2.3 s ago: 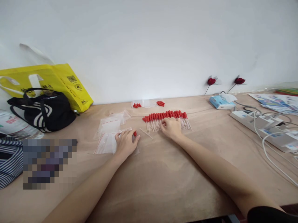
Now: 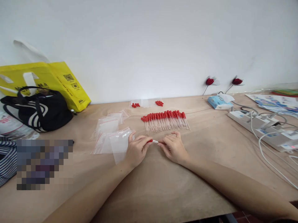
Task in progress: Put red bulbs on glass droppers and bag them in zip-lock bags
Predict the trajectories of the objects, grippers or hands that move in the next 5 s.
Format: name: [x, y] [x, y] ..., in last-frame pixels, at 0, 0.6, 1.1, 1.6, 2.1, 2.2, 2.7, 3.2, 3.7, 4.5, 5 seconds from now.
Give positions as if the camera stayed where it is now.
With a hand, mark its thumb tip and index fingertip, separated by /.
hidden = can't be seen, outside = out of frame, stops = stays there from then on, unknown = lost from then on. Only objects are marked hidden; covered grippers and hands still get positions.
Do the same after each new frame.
red rubber bulb: [150, 141] [152, 146] [151, 145] [148, 146] [148, 142] [152, 132] [163, 116] hidden hidden hidden hidden
clear glass dropper tube: [157, 142] [158, 146] [156, 146] [156, 144] [158, 141] [162, 134] [164, 123] hidden hidden hidden hidden
clear zip-lock bag: [120, 145] [120, 145] [120, 145] [120, 145] [120, 145] [120, 145] [120, 145] [120, 145] [120, 145] [150, 156] [149, 157]
left hand: [150, 142]/[153, 141] [152, 147]/[155, 150] [152, 145]/[154, 147] [148, 145]/[150, 147] [147, 144]/[151, 138] [147, 144]/[149, 134] [153, 156]/[155, 142] [152, 158]/[156, 145] [147, 154]/[147, 142] [140, 172]/[151, 175] [156, 163]/[154, 143]
right hand: [160, 143]/[159, 145] [160, 146]/[158, 147] [157, 146]/[155, 146] [162, 145]/[160, 146] [163, 142]/[161, 142] [166, 137]/[164, 136] [165, 122]/[165, 121] [162, 132]/[162, 131] [167, 160]/[158, 146] [168, 151]/[163, 146] [165, 160]/[159, 149]

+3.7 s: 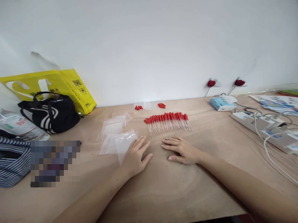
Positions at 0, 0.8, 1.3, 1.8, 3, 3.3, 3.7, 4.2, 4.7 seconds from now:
clear zip-lock bag: [125, 145] [154, 156] [153, 156] [155, 158] [157, 150] [157, 150] [157, 149] [160, 151] [163, 149]
glass dropper with red bulb: hidden hidden hidden hidden hidden hidden [174, 114] [179, 135] [171, 140]
left hand: [150, 155]/[150, 143] [144, 172]/[154, 176] [159, 164]/[157, 144] [157, 164]/[157, 143] [157, 156]/[157, 142] [156, 156]/[158, 144] [156, 156]/[155, 144] [159, 156]/[158, 145] [163, 155]/[161, 142]
right hand: [170, 161]/[161, 147] [170, 152]/[166, 148] [168, 161]/[162, 150] [169, 171]/[157, 148] [168, 121]/[169, 119] [166, 120]/[166, 115] [171, 119]/[174, 109] [178, 131]/[184, 125] [171, 139]/[174, 137]

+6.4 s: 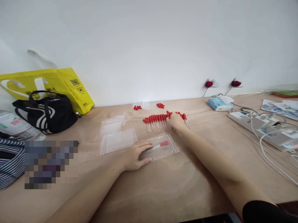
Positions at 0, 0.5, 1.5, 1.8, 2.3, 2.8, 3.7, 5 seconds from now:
glass dropper with red bulb: [169, 119] [183, 131] [162, 143] [161, 144] stops
glass dropper with red bulb: hidden hidden hidden hidden [171, 117] [174, 114] [176, 137] [159, 144]
right hand: [169, 118]/[169, 120] [180, 130]/[185, 118] [169, 145]/[174, 141] [171, 142]/[171, 140] [170, 114]/[172, 113] [171, 110]/[171, 110] [182, 129]/[183, 132] [170, 114]/[172, 115]

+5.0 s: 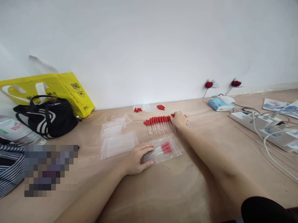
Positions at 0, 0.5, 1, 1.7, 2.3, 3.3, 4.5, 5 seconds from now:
glass dropper with red bulb: [174, 118] [184, 126] [184, 130] [164, 143] [160, 145] [161, 147] [161, 147] hidden
glass dropper with red bulb: hidden hidden hidden hidden hidden hidden [170, 137] [160, 145]
right hand: [171, 116]/[173, 117] [188, 117]/[189, 115] [189, 123]/[191, 123] [169, 140]/[171, 139] [170, 138]/[171, 142] unknown

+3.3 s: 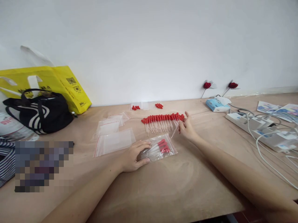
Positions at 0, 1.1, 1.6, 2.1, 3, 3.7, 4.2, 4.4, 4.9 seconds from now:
clear zip-lock bag: [159, 148] [158, 147] [158, 147] [158, 147] [135, 138] [130, 130] [130, 130] [130, 130] [131, 125]
clear zip-lock bag: [115, 142] [115, 142] [115, 142] [115, 142] [115, 142] [115, 142] [116, 157] [117, 168] [146, 158]
glass dropper with red bulb: hidden [167, 136] [157, 144] [157, 142] hidden hidden hidden hidden hidden
left hand: [149, 161]/[152, 149] [149, 160]/[153, 146] [150, 160]/[153, 145] [149, 159]/[153, 145] [131, 129]/[129, 131] [114, 135]/[106, 131] unknown

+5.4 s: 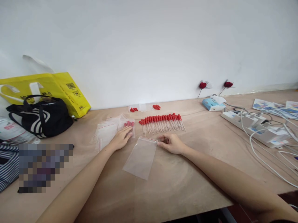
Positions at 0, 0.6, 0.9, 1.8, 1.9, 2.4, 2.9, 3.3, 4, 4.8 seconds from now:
clear zip-lock bag: [141, 158] [140, 158] [141, 156] [140, 155] [140, 156] [145, 152] [139, 150] [147, 149] [146, 149] [150, 148]
glass dropper with red bulb: hidden hidden hidden hidden hidden hidden hidden hidden [177, 119] [165, 137]
left hand: [131, 133]/[132, 127] [130, 134]/[127, 127] [125, 124]/[122, 123] [127, 123]/[124, 122] [126, 123]/[124, 123] [137, 130]/[136, 128] [151, 154]/[151, 141] [149, 157]/[150, 142] [150, 157]/[151, 144] [152, 156]/[152, 141]
right hand: [158, 144]/[158, 141] [153, 145]/[155, 142] [156, 146]/[158, 144] [157, 146]/[158, 144] [157, 146]/[158, 144] [162, 143]/[164, 145] [157, 164]/[150, 149] [163, 143]/[158, 133] [174, 114]/[175, 115] [170, 130]/[173, 131]

